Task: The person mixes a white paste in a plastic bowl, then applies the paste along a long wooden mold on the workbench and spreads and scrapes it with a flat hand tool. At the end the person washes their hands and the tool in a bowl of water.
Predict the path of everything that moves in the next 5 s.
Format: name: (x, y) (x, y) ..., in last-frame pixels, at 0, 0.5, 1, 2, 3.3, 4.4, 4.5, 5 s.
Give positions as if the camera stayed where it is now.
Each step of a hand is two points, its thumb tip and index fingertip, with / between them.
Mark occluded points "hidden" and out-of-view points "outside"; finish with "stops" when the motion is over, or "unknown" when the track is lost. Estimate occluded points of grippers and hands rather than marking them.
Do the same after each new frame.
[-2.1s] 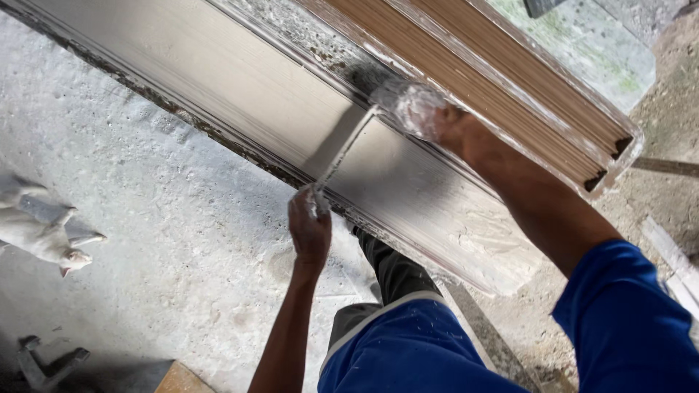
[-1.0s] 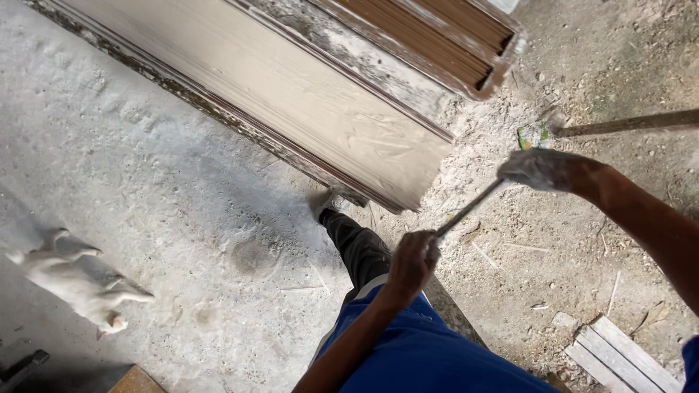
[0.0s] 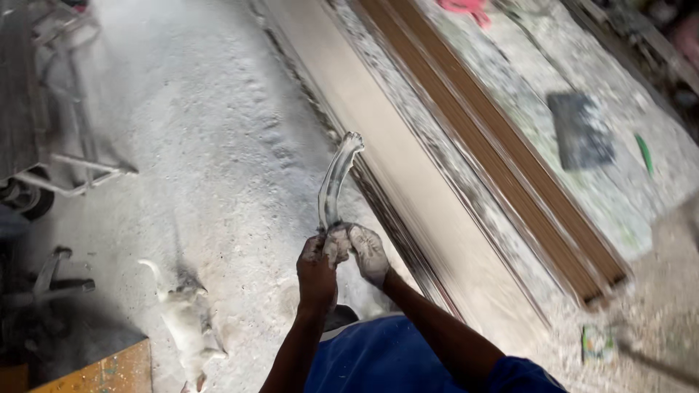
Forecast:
curved gray plaster scraper: (332, 188) (228, 117) (134, 35) outside outside outside outside outside
left hand: (335, 246)/(337, 236) (236, 156)/(242, 157) (139, 69)/(148, 69) outside outside outside outside outside
right hand: (355, 232)/(337, 235) (263, 156)/(259, 162) (298, 100)/(303, 109) outside outside outside outside outside

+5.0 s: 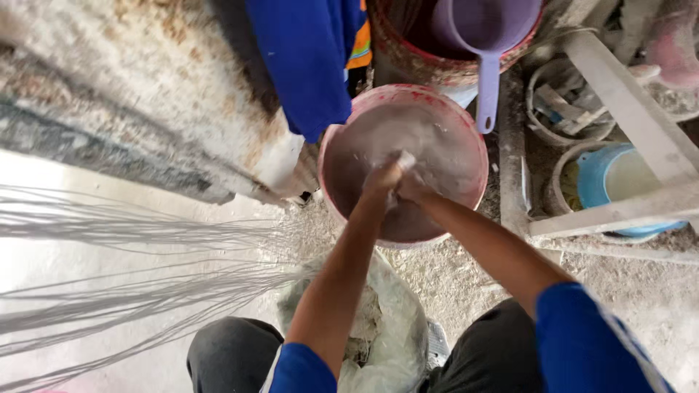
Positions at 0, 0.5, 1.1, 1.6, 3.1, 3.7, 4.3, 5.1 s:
curved gray plaster scraper: (400, 169) (388, 163) (399, 170) (381, 165) (381, 157) (390, 156) (419, 154) (412, 179)
left hand: (411, 162)/(409, 165) (399, 145)/(396, 146) (388, 133)/(388, 131) (388, 132)/(385, 127) (398, 134)/(391, 149) (386, 144)/(404, 149) (410, 143)/(437, 165) (427, 149)/(423, 155)
right hand: (382, 177)/(377, 171) (368, 143)/(365, 139) (387, 150)/(386, 145) (383, 162)/(380, 157) (400, 187)/(398, 184) (404, 115)/(411, 127) (413, 108)/(413, 127) (384, 146)/(390, 160)

